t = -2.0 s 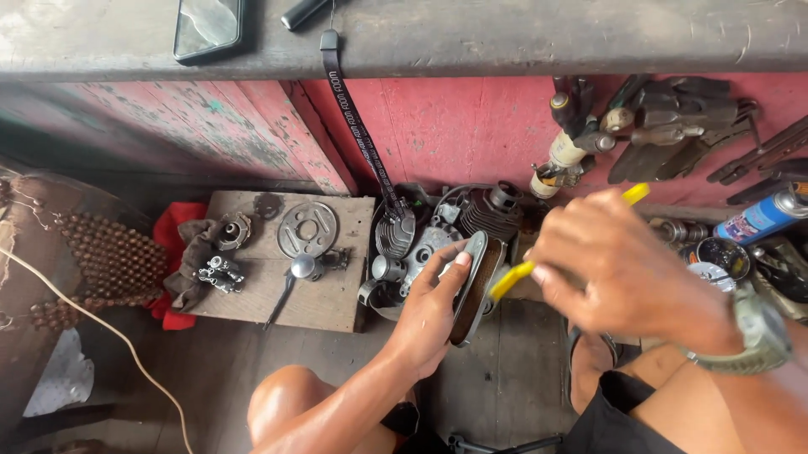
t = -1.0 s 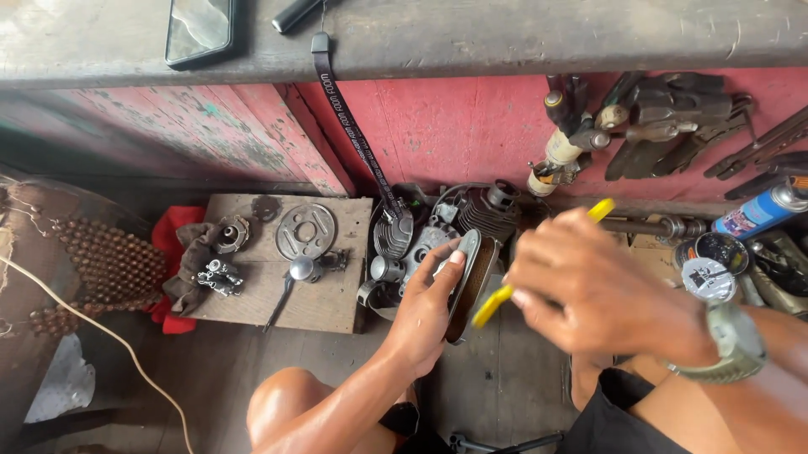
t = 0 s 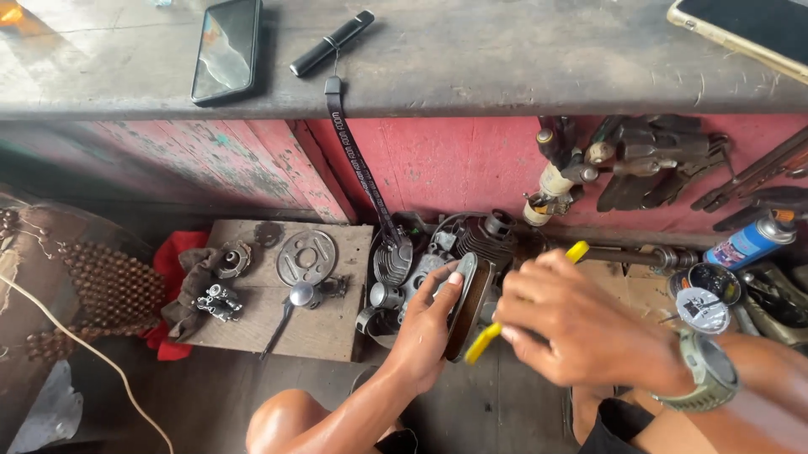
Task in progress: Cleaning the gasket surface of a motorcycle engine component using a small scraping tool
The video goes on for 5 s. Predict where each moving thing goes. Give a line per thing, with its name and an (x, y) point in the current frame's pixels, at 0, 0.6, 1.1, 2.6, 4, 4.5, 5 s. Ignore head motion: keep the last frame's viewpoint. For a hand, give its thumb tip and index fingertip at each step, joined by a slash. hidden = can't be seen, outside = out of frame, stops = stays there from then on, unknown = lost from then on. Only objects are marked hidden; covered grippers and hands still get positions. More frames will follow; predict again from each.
yellow toothbrush: (487, 337) (493, 318) (505, 299) (482, 350) (496, 317) (483, 354) (498, 316)
left hand: (457, 275)/(469, 266) (457, 275)/(470, 268) (458, 277)/(471, 269) (455, 276)/(469, 271) (456, 276)/(471, 274) (456, 278)/(469, 282) (456, 276)/(470, 286)
right hand: (506, 320)/(516, 318) (512, 307)/(518, 307) (518, 301)/(525, 301) (500, 334)/(508, 333) (510, 317)/(516, 317) (497, 338)/(513, 340) (511, 312)/(523, 314)

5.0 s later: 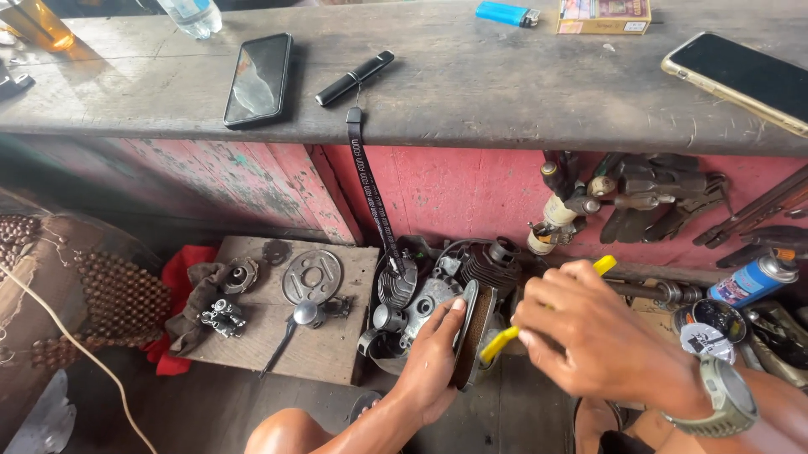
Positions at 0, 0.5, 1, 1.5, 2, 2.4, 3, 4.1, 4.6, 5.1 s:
yellow toothbrush: (502, 339) (489, 377) (501, 347) (497, 361) (497, 358) (492, 372) (491, 376) (493, 366) (497, 356) (494, 364)
right hand: (516, 336)/(527, 339) (506, 363)/(521, 366) (513, 344)/(528, 347) (512, 353)/(526, 356) (515, 348)/(527, 350) (508, 358)/(522, 359) (507, 361)/(518, 362) (509, 360)/(524, 362) (513, 351)/(527, 352) (509, 359)/(524, 361)

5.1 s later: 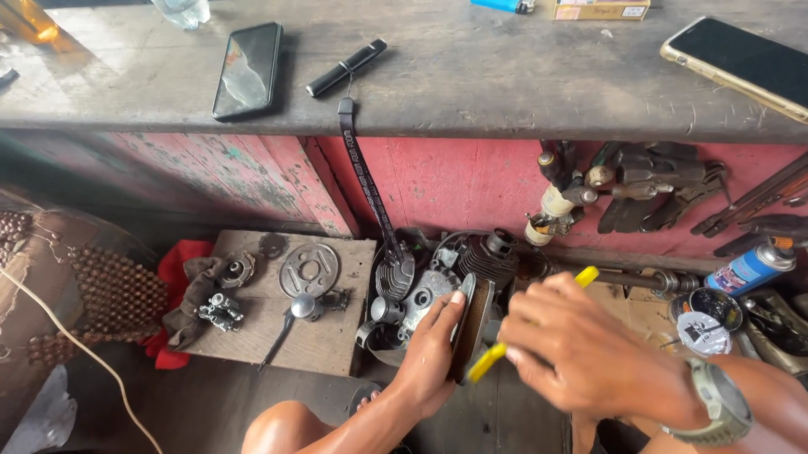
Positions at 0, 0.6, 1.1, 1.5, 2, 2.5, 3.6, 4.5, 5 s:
yellow toothbrush: (490, 358) (488, 371) (501, 346) (493, 386) (482, 377) (480, 383) (498, 336) (500, 332) (515, 302)
oval metal air filter: (470, 325) (471, 331) (472, 334) (468, 349) (440, 360) (443, 362) (467, 320) stops
left hand: (462, 296)/(474, 310) (470, 301)/(471, 311) (472, 306)/(474, 306) (465, 318)/(466, 317) (438, 331)/(446, 331) (441, 330)/(453, 328) (469, 297)/(476, 294) stops
right hand: (505, 352)/(520, 354) (504, 360)/(519, 361) (515, 344)/(528, 344) (510, 372)/(523, 371) (499, 378)/(510, 373) (497, 376)/(509, 366) (516, 327)/(525, 325) (520, 322)/(526, 319) (533, 301)/(536, 300)

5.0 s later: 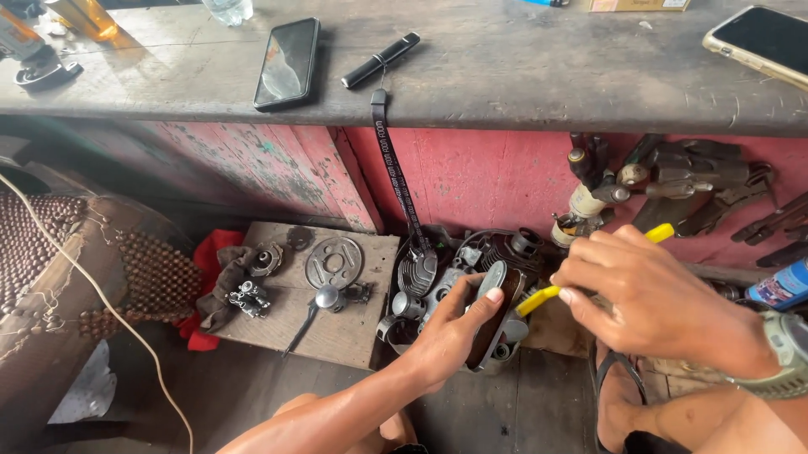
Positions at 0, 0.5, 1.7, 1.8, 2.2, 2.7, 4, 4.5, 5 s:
yellow toothbrush: (540, 298) (540, 298) (541, 279) (547, 268) (534, 283) (549, 265) (562, 252) (564, 257) (570, 255)
oval metal air filter: (495, 315) (494, 312) (489, 300) (489, 299) (492, 297) (491, 298) (497, 275) stops
left hand: (497, 289)/(502, 285) (495, 290)/(499, 281) (488, 281)/(495, 266) (488, 280)/(496, 265) (493, 283)/(500, 270) (493, 285)/(498, 264) (512, 300)/(500, 244) stops
right hand: (560, 296)/(563, 296) (558, 299)/(563, 296) (564, 278)/(566, 275) (570, 269)/(572, 264) (560, 275)/(560, 271) (573, 265)/(571, 260) (586, 257)/(583, 253) (587, 263)/(581, 260) (592, 259)/(587, 253)

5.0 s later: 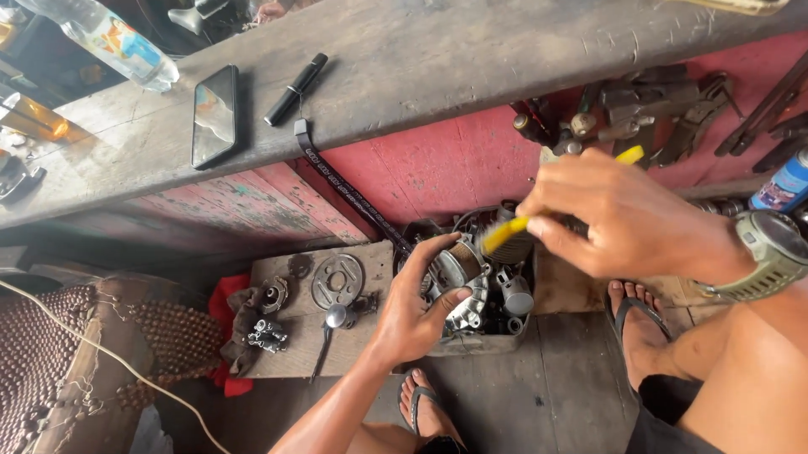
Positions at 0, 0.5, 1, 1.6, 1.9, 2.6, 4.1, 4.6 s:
yellow toothbrush: (511, 228) (505, 224) (503, 218) (493, 258) (489, 268) (495, 245) stops
oval metal air filter: (457, 267) (453, 260) (452, 269) (455, 269) (458, 265) (451, 265) (460, 257) (466, 252)
left hand: (468, 287)/(455, 235) (454, 276)/(441, 220) (475, 287)/(447, 246) (465, 280)/(463, 232) (456, 287)/(466, 231) (463, 277)/(461, 230) (471, 273)/(470, 223) (474, 272)/(473, 218)
right hand: (532, 227)/(527, 222) (527, 225)/(519, 219) (525, 222)/(510, 213) (514, 245)/(501, 244) (507, 250)/(497, 251) (517, 244)/(500, 241) (529, 235)/(506, 236) (529, 236)/(509, 234)

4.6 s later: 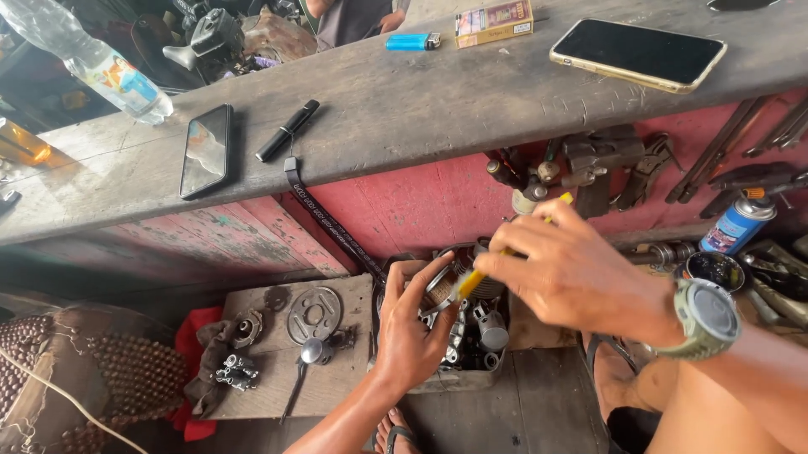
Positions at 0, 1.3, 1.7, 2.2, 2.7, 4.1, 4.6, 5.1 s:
left hand: (449, 306)/(449, 254) (450, 295)/(442, 257) (451, 296)/(443, 262) (447, 292)/(434, 259) (444, 300)/(436, 265) (449, 301)/(436, 271) stops

